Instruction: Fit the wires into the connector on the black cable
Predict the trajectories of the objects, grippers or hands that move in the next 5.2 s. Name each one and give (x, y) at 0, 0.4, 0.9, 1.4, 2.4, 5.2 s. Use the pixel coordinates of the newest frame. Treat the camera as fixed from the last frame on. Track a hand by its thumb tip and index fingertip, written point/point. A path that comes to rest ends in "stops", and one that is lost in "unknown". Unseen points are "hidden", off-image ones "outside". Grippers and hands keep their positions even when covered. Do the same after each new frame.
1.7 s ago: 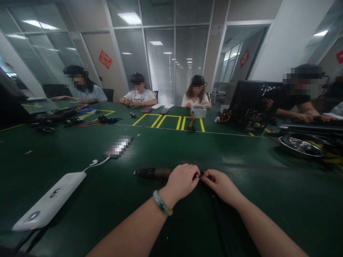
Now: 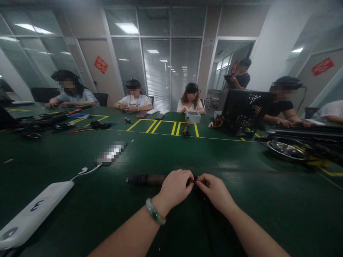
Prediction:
left hand: (192, 184)/(192, 181) (192, 184)/(192, 181) (191, 183)/(192, 181) (191, 184)/(193, 181) (192, 183)/(192, 182) (200, 200)/(205, 191)

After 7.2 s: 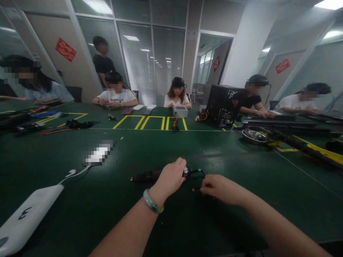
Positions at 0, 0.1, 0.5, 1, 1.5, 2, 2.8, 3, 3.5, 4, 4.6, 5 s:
black cylindrical tool with cable: (162, 175) (162, 174) (161, 175) (164, 168) (163, 168) (163, 169) (161, 171) stops
left hand: (184, 177)/(185, 169) (185, 177)/(186, 169) (183, 173)/(187, 166) (184, 175)/(185, 166) (189, 174)/(187, 169) (191, 174)/(187, 168) (188, 173)/(187, 170) (190, 175)/(187, 171) stops
right hand: (203, 191)/(206, 194) (201, 187)/(202, 192) (195, 171)/(193, 172) (194, 178)/(195, 182) (195, 167)/(196, 172) (195, 164)/(196, 169) (196, 173)/(195, 176) (196, 171)/(195, 173) (197, 172)/(196, 174) (196, 174)/(196, 176) stops

